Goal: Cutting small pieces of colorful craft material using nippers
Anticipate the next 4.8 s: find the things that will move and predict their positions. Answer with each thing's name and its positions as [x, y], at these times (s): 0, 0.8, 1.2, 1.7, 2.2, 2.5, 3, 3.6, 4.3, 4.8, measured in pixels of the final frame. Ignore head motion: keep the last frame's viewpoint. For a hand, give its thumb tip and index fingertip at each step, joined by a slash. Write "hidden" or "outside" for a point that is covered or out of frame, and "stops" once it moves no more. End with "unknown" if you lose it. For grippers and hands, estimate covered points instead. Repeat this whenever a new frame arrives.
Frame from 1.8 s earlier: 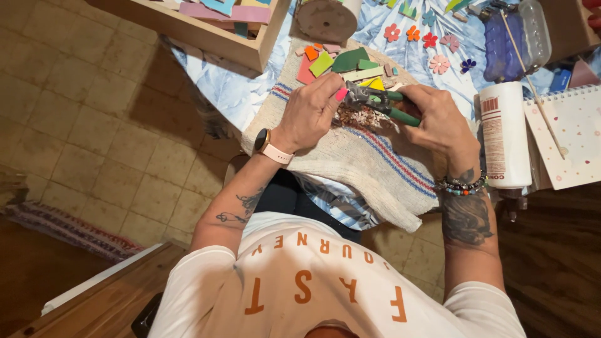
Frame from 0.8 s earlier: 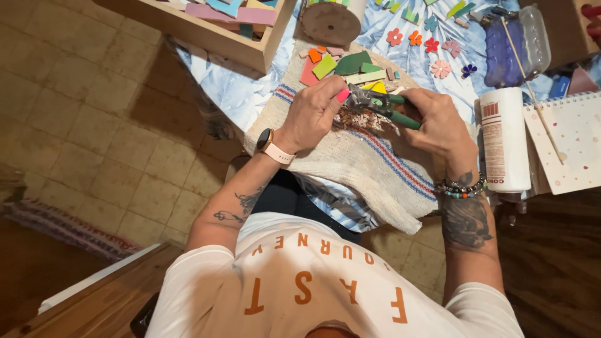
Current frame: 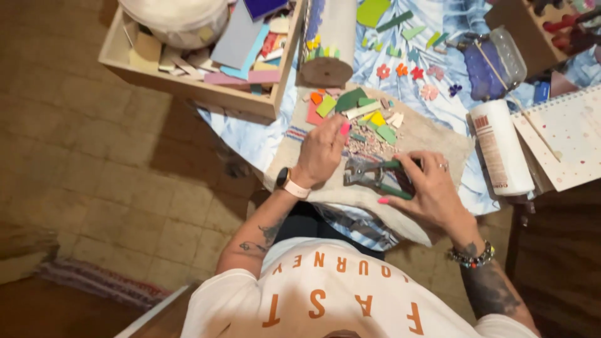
tiny dark blue tile petal: hidden [359, 131] [367, 134] hidden hidden hidden [455, 98] [454, 98] [460, 84] hidden
left hand: [344, 130]/[348, 128] [357, 136]/[360, 137] [361, 142]/[370, 136] [354, 147]/[372, 136] [353, 150]/[372, 141] [355, 147]/[373, 140] [353, 148]/[373, 141] [352, 149]/[372, 143] [353, 153]/[373, 139] [240, 227]/[223, 228]
right hand: [381, 201]/[395, 156] [365, 140]/[362, 131] [369, 137]/[372, 131] [451, 108]/[463, 106] [454, 111]/[466, 108] [455, 111]/[465, 105] [455, 103]/[461, 98] [454, 103]/[461, 97] [452, 113]/[465, 88] [386, 191]/[397, 174]

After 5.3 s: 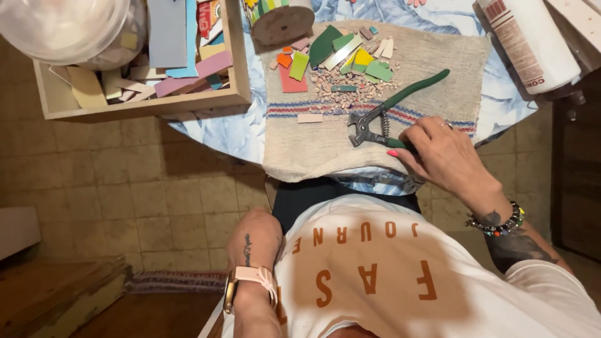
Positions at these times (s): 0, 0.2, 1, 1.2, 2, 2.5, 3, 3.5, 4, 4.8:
green-handled tile nippers: [379, 125] [381, 123] [453, 80] [437, 78] [440, 109] [416, 97] [420, 79] [366, 111] [362, 117] [359, 117]
dark blue tile strip with beige back: [310, 118] [310, 118] [310, 139] [313, 137] [314, 145] [317, 139] [319, 125] stops
right hand: [395, 151]/[412, 140] [400, 148]/[414, 137] [493, 103]/[494, 114] [473, 98]/[478, 110] [472, 125]/[472, 134] [450, 113]/[441, 125] [433, 105]/[427, 96] [396, 124]/[395, 106] [395, 132]/[389, 110] [392, 130]/[387, 109]

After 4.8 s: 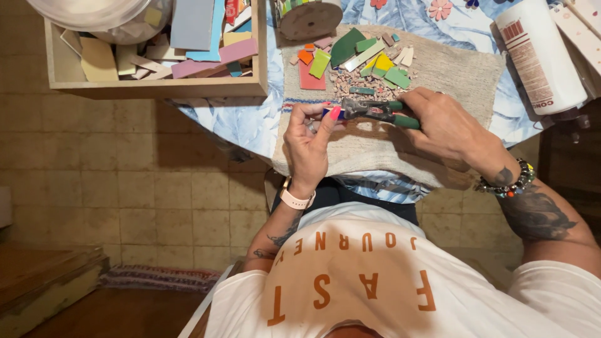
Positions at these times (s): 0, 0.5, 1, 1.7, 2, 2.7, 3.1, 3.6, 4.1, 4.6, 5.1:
green-handled tile nippers: [374, 111] [374, 109] [375, 109] [395, 99] [398, 93] [378, 95] [384, 98] [390, 91] [394, 55] [377, 63] [379, 68]
dark blue tile strip with beige back: [334, 114] [335, 112] [334, 110] [246, 42] [243, 31] [236, 13] stops
small dark blue tile chip: hidden hidden hidden hidden hidden [348, 90] [347, 84] [346, 75] [345, 66] [347, 71] [351, 77]
left hand: [330, 113]/[324, 107] [325, 113]/[322, 103] [323, 114]/[336, 94] [273, 37]/[271, 29] [228, 31]/[242, 16] [367, 87]/[351, 70] [374, 92]/[371, 94] [380, 97]/[373, 110] [339, 63]/[346, 75] [341, 68]/[346, 71] [348, 75]/[345, 82]
right hand: [404, 127]/[401, 107] [400, 122]/[400, 107] [408, 126]/[408, 110] [425, 114]/[433, 107] [416, 113]/[425, 97] [374, 93]/[382, 73] [374, 104]/[384, 78] [378, 105]/[383, 81] [410, 70]/[404, 52] [403, 77]/[393, 52] [405, 80]/[399, 65]

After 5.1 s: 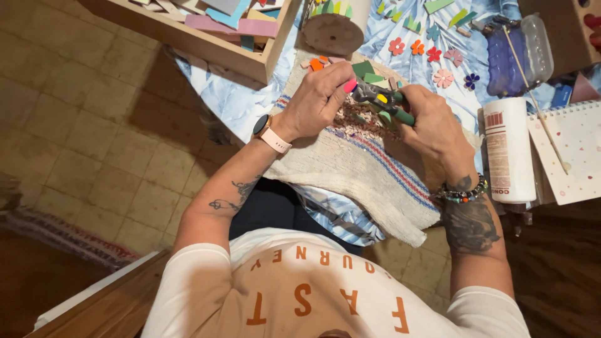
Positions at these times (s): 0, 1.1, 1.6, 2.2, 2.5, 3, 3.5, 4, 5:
small dark blue tile chip: [355, 87] [352, 88] [352, 90] [354, 93] [353, 100] [357, 83] [356, 85] [355, 88] [354, 91]
left hand: [353, 82]/[348, 91] [345, 81]/[361, 77] [346, 84]/[358, 82] [347, 85]/[362, 86] [348, 89]/[359, 96] [350, 86]/[355, 85] stops

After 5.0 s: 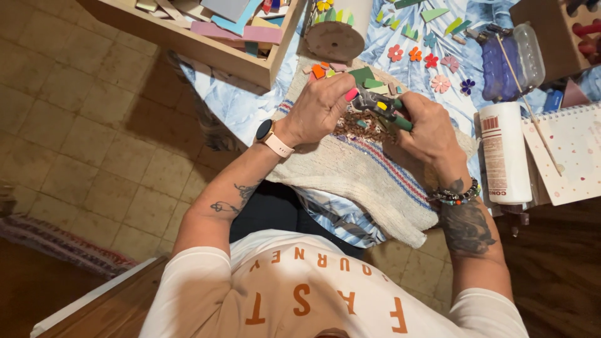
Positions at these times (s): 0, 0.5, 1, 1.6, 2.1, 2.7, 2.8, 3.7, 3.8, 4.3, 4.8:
left hand: [349, 92]/[359, 93] [348, 91]/[363, 85] [349, 95]/[365, 90] [350, 95]/[365, 90] [347, 95]/[365, 91] [353, 102]/[363, 105] [354, 101]/[362, 108] [351, 94]/[357, 98] [351, 93]/[355, 99] [347, 97]/[362, 92] [349, 101]/[368, 99]
right hand: [395, 120]/[400, 111] [393, 124]/[392, 99] [395, 125]/[391, 98] [396, 126]/[392, 101] [397, 125]/[397, 111] [395, 133]/[394, 104] [394, 132]/[394, 107] [397, 128]/[394, 104] [398, 130]/[395, 105] [394, 127]/[395, 100] [395, 128]/[398, 106]

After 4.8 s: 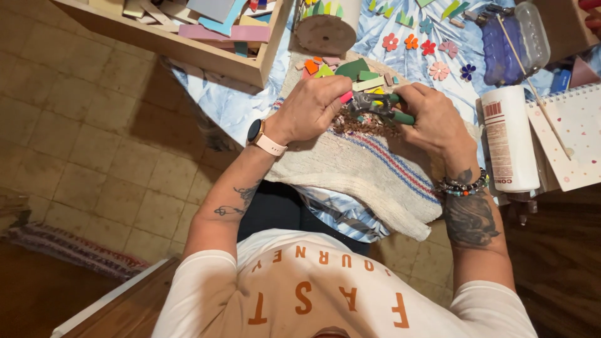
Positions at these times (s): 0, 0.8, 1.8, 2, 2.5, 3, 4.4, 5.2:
left hand: [342, 95]/[361, 92] [349, 93]/[350, 99] [343, 96]/[361, 92] [343, 97]/[361, 93] [347, 90]/[351, 94] [346, 89]/[348, 98] [343, 93]/[358, 89] [345, 94]/[356, 92]

